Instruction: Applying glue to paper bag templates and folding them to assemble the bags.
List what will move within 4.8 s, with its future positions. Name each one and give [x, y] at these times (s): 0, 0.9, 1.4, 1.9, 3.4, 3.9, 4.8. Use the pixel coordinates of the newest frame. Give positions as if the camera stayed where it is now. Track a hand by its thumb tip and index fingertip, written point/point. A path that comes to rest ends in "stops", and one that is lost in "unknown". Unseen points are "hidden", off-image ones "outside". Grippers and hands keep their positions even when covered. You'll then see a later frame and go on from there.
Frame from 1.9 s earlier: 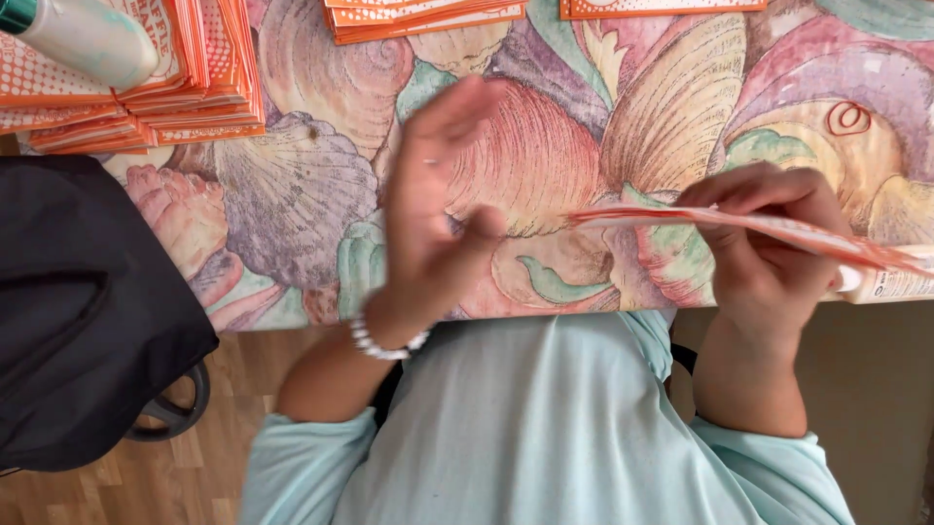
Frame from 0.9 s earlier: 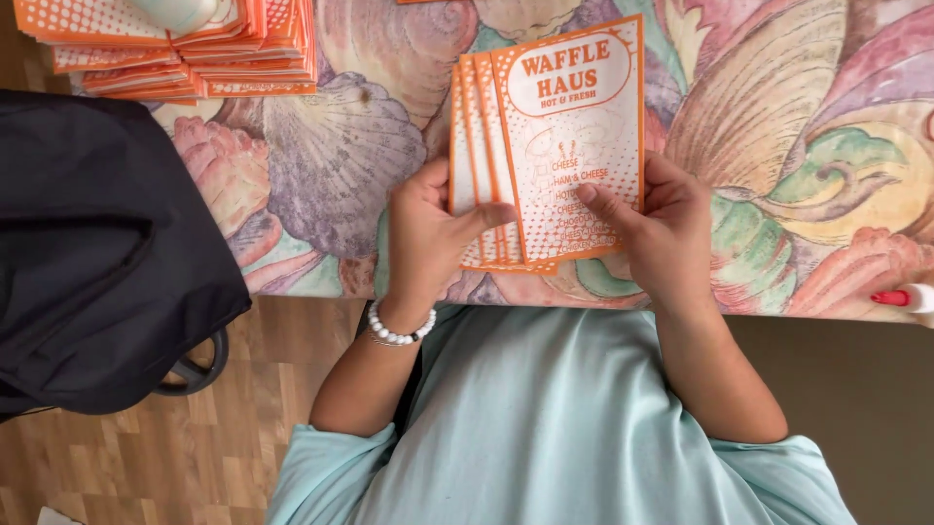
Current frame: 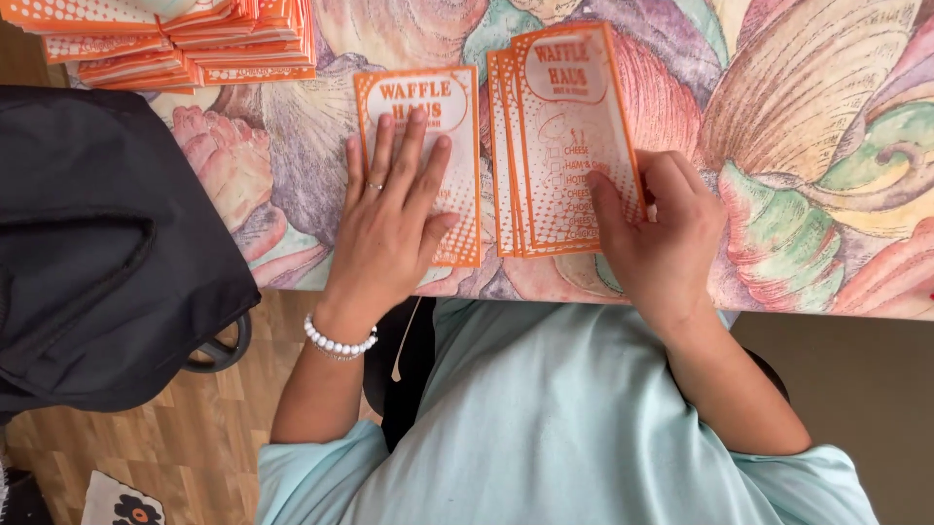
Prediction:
orange and white Waffle Haus paper bag: [576, 139] [736, 127] [804, 130] [931, 108] outside outside outside
orange and white Waffle Haus paper bag: [501, 157] [561, 139] stops
orange and white Waffle Haus paper bag: hidden [633, 178] [633, 178] [700, 145] [683, 135] stops
orange and white Waffle Haus paper bag: hidden [651, 151] [722, 153] [814, 134] [874, 117] [898, 84] [898, 84]
left hand: [465, 215]/[453, 141] [589, 266]/[616, 202] [611, 282]/[641, 229] [739, 310]/[790, 245] [821, 224]/[848, 189] outside/[903, 154] outside
right hand: [603, 175]/[630, 188] [754, 173]/[805, 239] [836, 167]/[879, 238] [925, 165]/outside outside outside unknown

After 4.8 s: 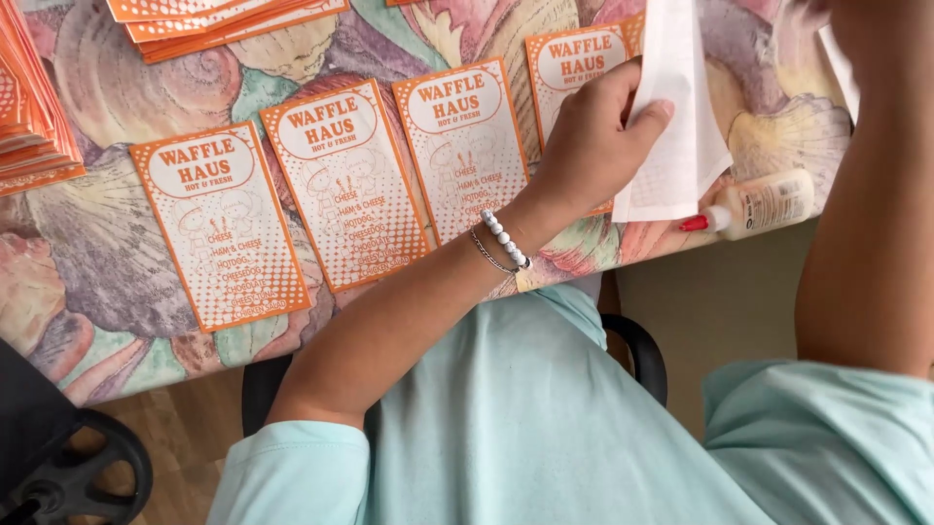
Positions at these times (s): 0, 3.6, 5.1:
orange and white Waffle Haus paper bag: [671, 124] [717, 101] [717, 101]
left hand: [667, 104]/[652, 116] [630, 156]/[645, 134] [621, 156]/[643, 134]

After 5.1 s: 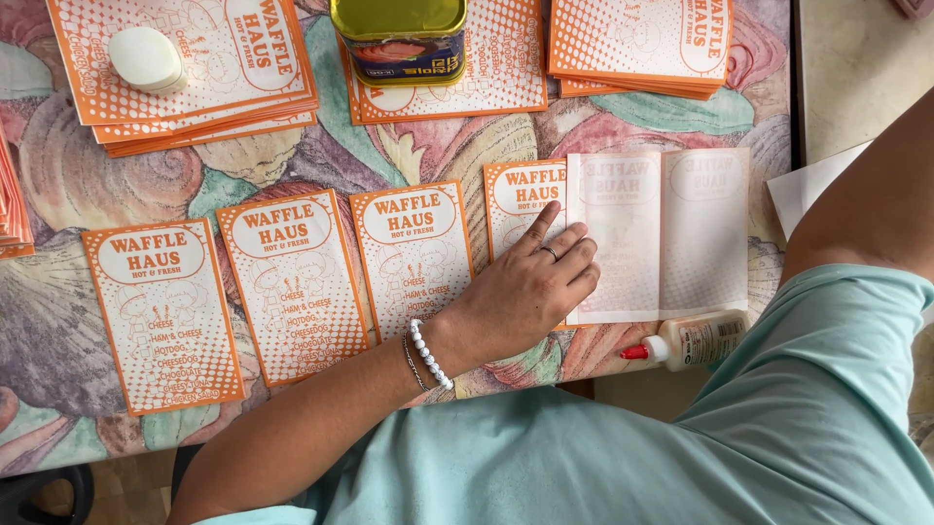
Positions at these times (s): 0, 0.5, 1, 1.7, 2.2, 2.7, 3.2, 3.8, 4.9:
white glue bottle with red tip: [696, 340] [696, 340] [696, 340] [698, 348] [700, 355] [678, 346] [699, 349] [692, 349] [759, 354]
left hand: [567, 283]/[589, 267] [571, 285]/[591, 268] [573, 290]/[588, 277] [579, 308]/[579, 289] stops

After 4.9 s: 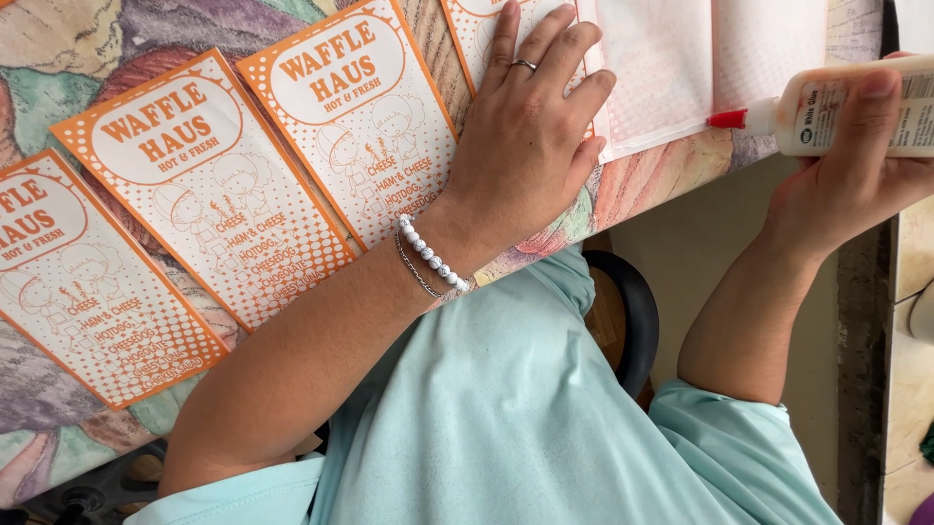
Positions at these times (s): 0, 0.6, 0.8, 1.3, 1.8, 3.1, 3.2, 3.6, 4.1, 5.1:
white glue bottle with red tip: [854, 111] [878, 101] [886, 92] [879, 113] [872, 138] [744, 108] [744, 106] [750, 104] [740, 79] outside
left hand: [594, 132]/[601, 88] [594, 134]/[601, 90] [594, 135]/[599, 90] [593, 135]/[598, 89] [597, 134]/[589, 92] [586, 134]/[551, 63] stops
right hand: [887, 81]/[924, 70] [927, 74]/[887, 115] [919, 82]/[888, 104] unknown

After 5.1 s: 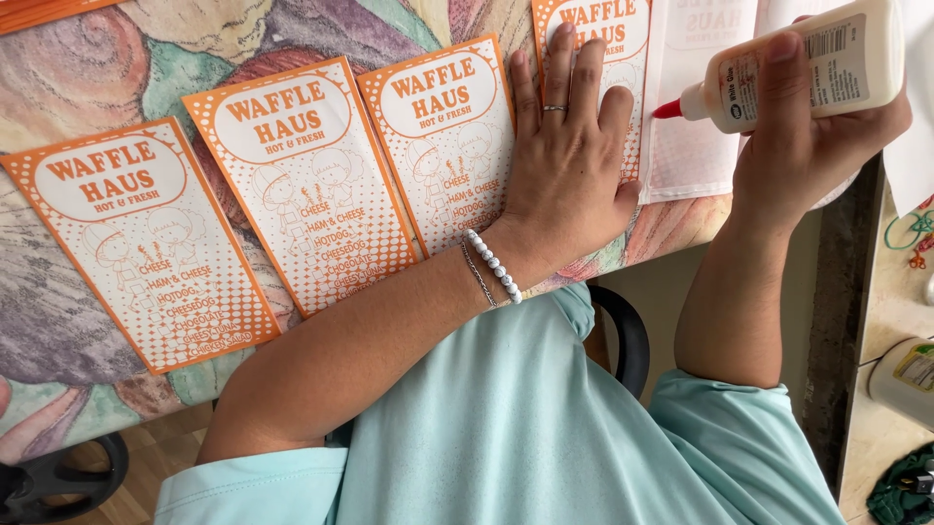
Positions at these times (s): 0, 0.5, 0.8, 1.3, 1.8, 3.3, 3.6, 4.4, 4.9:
orange and white Waffle Haus paper bag: [737, 80] [737, 80] [737, 80] [737, 80] [737, 80] hidden [696, 103] [659, 219] [762, 240]
white glue bottle with red tip: [797, 69] [807, 33] [812, 2] outside hidden [848, 176] [853, 175] [904, 168] [904, 168]
left hand: [622, 180]/[612, 115] [624, 179]/[612, 113] [623, 178]/[611, 116] [619, 181]/[609, 121] [611, 156]/[631, 119] unknown
right hand: [786, 46]/[857, 63] [795, 1]/[878, 1] outside outside outside [875, 192]/[904, 194] [885, 194]/[892, 200] [752, 222]/[791, 134] [796, 318]/outside

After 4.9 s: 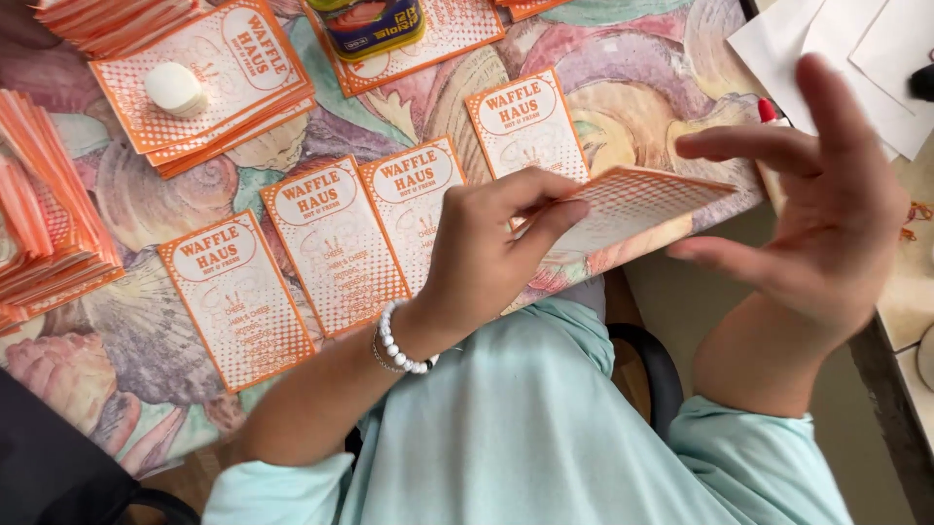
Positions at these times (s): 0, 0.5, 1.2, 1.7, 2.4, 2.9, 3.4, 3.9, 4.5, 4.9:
orange and white Waffle Haus paper bag: [630, 207] [650, 218] [679, 255] [660, 225] [655, 218] [655, 218] [655, 218] [655, 218] [655, 225] [674, 227]
left hand: [584, 207]/[580, 208] [588, 214]/[580, 203] [627, 184]/[620, 191] [605, 213]/[614, 173] [612, 211]/[609, 164] [605, 225]/[612, 160] [601, 224]/[611, 164] [598, 228]/[610, 164] [614, 241]/[607, 172] [610, 183]/[601, 183]
right hand: [675, 260]/[795, 77] [680, 226]/[812, 136] [698, 182]/[770, 88] [670, 156]/[698, 93] [649, 198]/[618, 163] [661, 191]/[624, 163] [701, 184]/[657, 154] [749, 176]/[700, 138] [721, 254]/[777, 212] [714, 263]/[825, 210]

